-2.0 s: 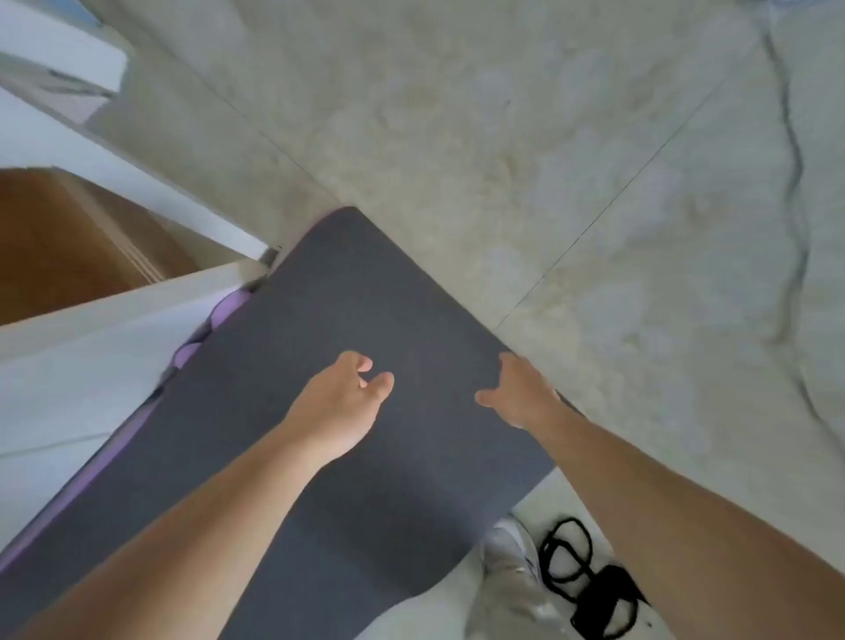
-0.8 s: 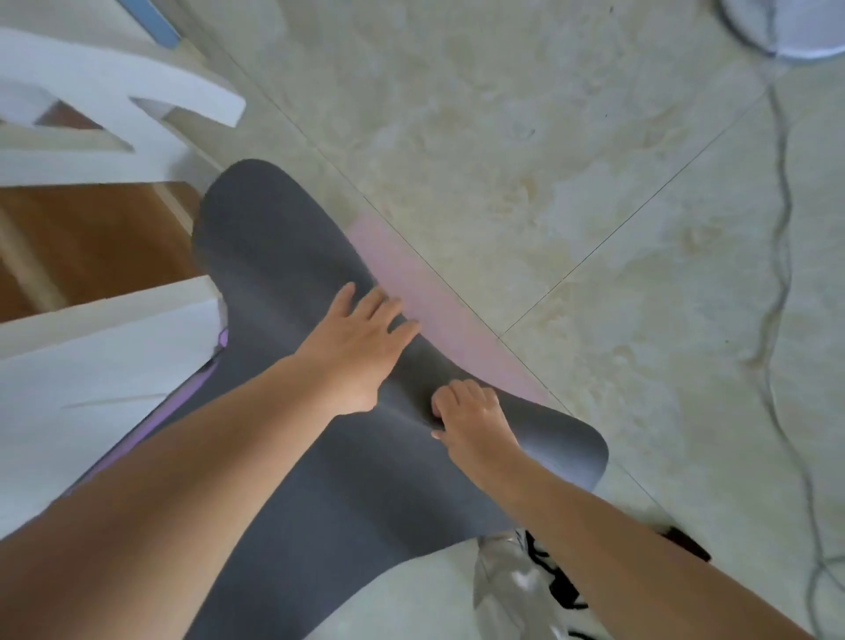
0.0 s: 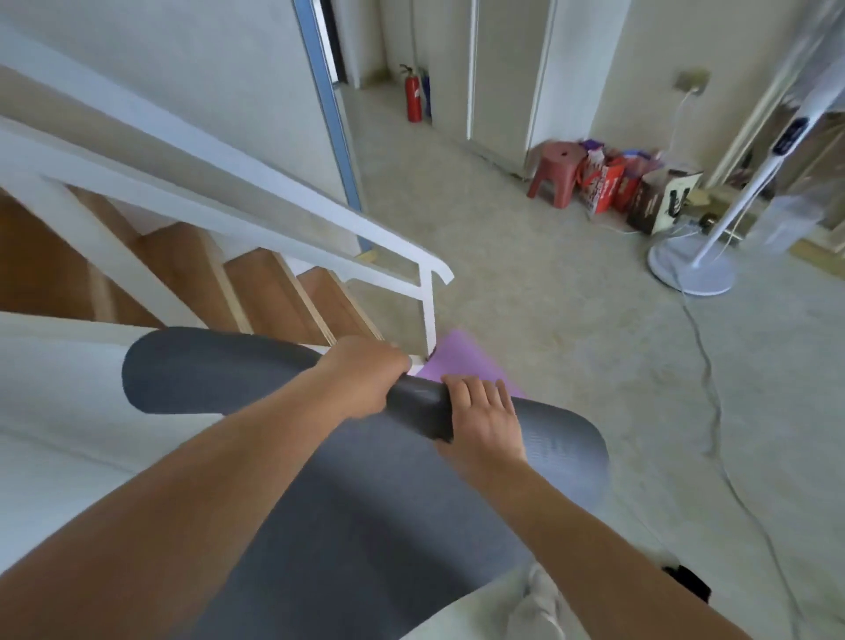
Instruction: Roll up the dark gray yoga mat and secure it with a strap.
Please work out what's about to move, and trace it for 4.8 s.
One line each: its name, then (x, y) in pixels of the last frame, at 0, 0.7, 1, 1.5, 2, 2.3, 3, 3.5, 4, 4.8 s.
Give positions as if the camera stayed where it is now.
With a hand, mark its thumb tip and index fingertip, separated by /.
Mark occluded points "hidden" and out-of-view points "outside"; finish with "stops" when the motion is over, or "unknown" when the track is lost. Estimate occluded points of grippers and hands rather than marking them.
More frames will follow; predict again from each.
dark gray yoga mat with green underside: (383, 462) (91, 589) outside outside outside outside outside outside outside outside
left hand: (373, 387)/(390, 377) outside outside outside outside outside outside outside outside outside
right hand: (442, 463)/(450, 397) (161, 473)/(96, 344) outside outside outside outside outside outside outside outside

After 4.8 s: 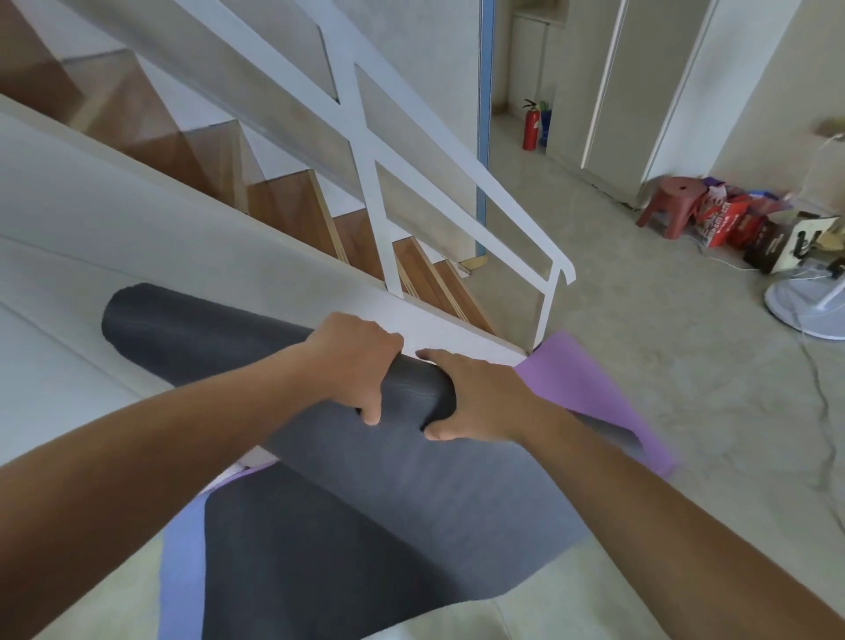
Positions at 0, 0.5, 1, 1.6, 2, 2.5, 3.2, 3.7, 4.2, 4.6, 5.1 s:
dark gray yoga mat with green underside: (396, 449) (378, 434) (369, 402) (376, 399) (372, 393) (339, 361) (298, 347) (438, 438) (515, 466) (552, 479) (598, 470)
left hand: (381, 418)/(385, 361) (369, 425)/(380, 349) (367, 394)/(372, 311) (358, 388)/(360, 308) (352, 378)/(359, 309) (305, 346)/(309, 299) (309, 313)/(277, 248) (469, 416)/(454, 376) (527, 487)/(527, 454) (621, 549)/(544, 447) (608, 514)/(610, 471)
right hand: (423, 439)/(418, 353) (430, 430)/(412, 368) (431, 379)/(412, 323) (411, 382)/(387, 311) (415, 365)/(377, 291) (404, 352)/(356, 242) (370, 264)/(405, 287) (447, 316)/(488, 327) (514, 398)/(512, 410) (510, 408)/(560, 420) (574, 394)/(587, 411)

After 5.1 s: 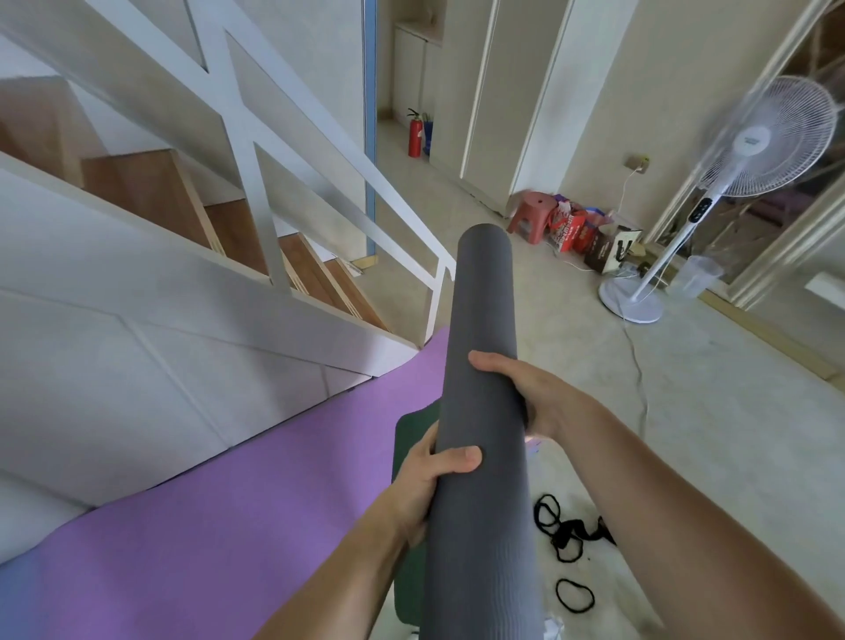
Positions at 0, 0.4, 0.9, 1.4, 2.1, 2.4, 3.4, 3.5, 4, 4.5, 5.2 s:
dark gray yoga mat with green underside: (482, 429) (457, 417) (460, 423) (451, 396) (410, 373) (452, 372) (372, 386) (371, 373) (407, 348) (375, 327) (365, 343)
left hand: (491, 462)/(492, 429) (512, 521)/(436, 420) (447, 502)/(442, 436) (444, 486)/(418, 386) (455, 422)/(390, 337) (448, 416)/(456, 343) (412, 478)/(321, 341) (398, 469)/(326, 344) (403, 430)/(385, 315) (384, 465)/(331, 310) (373, 430)/(322, 298)
right hand: (459, 364)/(472, 382) (440, 372)/(487, 389) (456, 365)/(473, 378) (459, 362)/(494, 333) (410, 369)/(489, 300) (477, 355)/(445, 307) (318, 389)/(409, 333) (326, 392)/(401, 328) (386, 342)/(428, 309) (385, 332)/(395, 283) (404, 306)/(426, 276)

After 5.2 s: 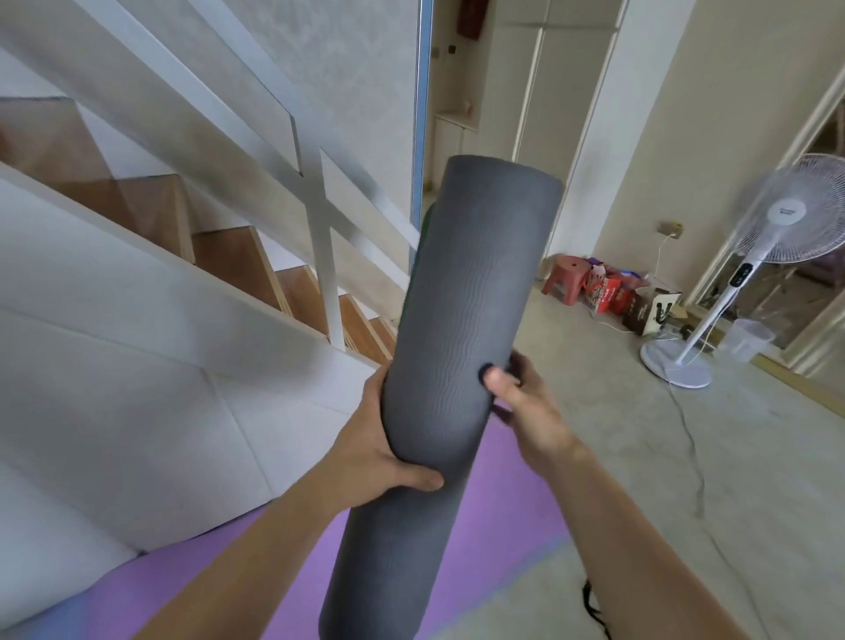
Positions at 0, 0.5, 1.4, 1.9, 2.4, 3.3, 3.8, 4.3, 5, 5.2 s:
dark gray yoga mat with green underside: (438, 402) (456, 408) (454, 419) (468, 431) (475, 467) (553, 569) (566, 585) (549, 581) (555, 595) (555, 589)
left hand: (445, 480)/(401, 363) (491, 476)/(431, 363) (485, 486)/(425, 379) (451, 507)/(441, 427) (438, 461)/(448, 423) (532, 558)/(535, 524) (549, 562)/(540, 551) (535, 548)/(525, 563) (523, 560)/(534, 576) (524, 566)/(529, 578)
right hand: (478, 373)/(487, 345) (419, 390)/(491, 355) (442, 466)/(492, 381) (471, 474)/(488, 383) (507, 428)/(476, 416) (574, 562)/(547, 538) (563, 563)/(562, 544) (547, 525)/(546, 547) (563, 540)/(564, 566) (550, 543)/(552, 550)

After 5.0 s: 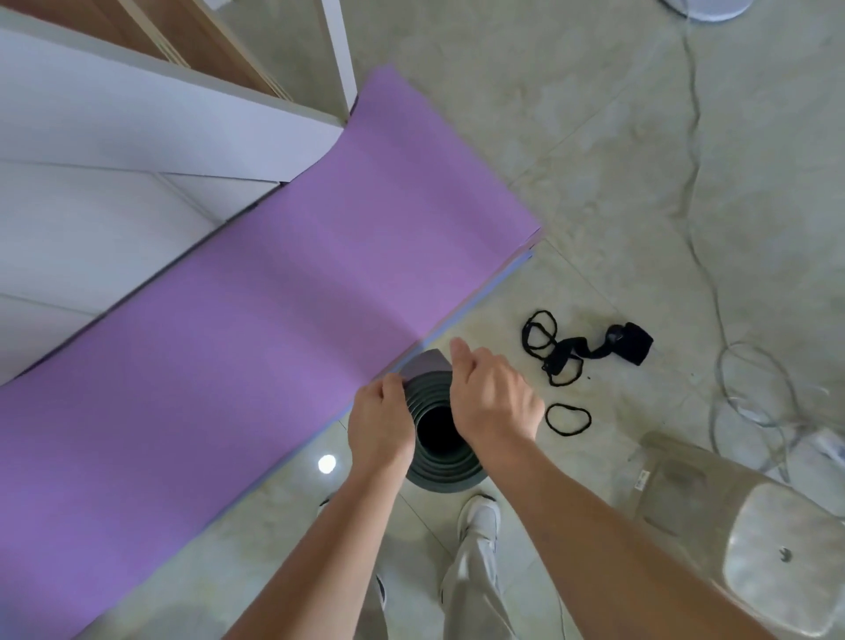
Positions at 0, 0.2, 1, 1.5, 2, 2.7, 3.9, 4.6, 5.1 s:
dark gray yoga mat with green underside: (442, 426) (441, 421) (459, 407) (485, 450) (437, 435) (428, 388) (407, 392) (321, 423) (318, 427)
wide black strap: (607, 346) (607, 346) (607, 346) (607, 346) (607, 346) (607, 346) (553, 321) (343, 381) (341, 377)
left hand: (387, 380)/(410, 400) (392, 387)/(402, 403) (430, 362)/(449, 359) (457, 500)/(451, 393) (428, 481)/(403, 373) (465, 393)/(448, 345) (455, 391)/(439, 343) (373, 397)/(354, 369) (359, 416)/(336, 372)
right hand: (460, 337)/(468, 369) (424, 359)/(442, 354) (435, 463)/(467, 332) (523, 479)/(499, 381) (527, 401)/(508, 342) (524, 364)/(529, 336) (568, 322)/(564, 321) (362, 384)/(338, 370) (358, 390)/(344, 369)

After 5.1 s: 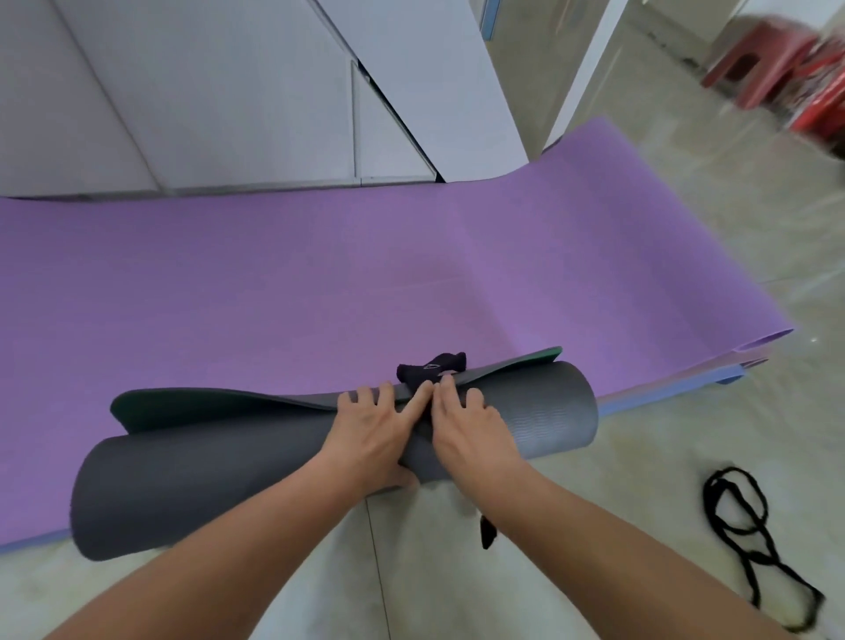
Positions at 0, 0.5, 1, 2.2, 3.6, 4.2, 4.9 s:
dark gray yoga mat with green underside: (343, 451) (341, 429) (344, 424) (354, 440) outside (308, 488) (342, 487)
wide black strap: (433, 380) (461, 415) (460, 412) (416, 383) (348, 367) (388, 531) (368, 469)
left hand: (418, 475)/(426, 371) (415, 450)/(392, 372) (416, 442)/(408, 342) (409, 467)/(394, 358) (68, 549)/(65, 385) (382, 511)/(360, 406) (355, 476)/(350, 440)
right hand: (448, 419)/(439, 375) (524, 505)/(522, 513) (547, 506)/(541, 509) (463, 482)/(449, 461) (454, 393)/(452, 394) (451, 618)/(441, 607) (352, 450)/(347, 442)

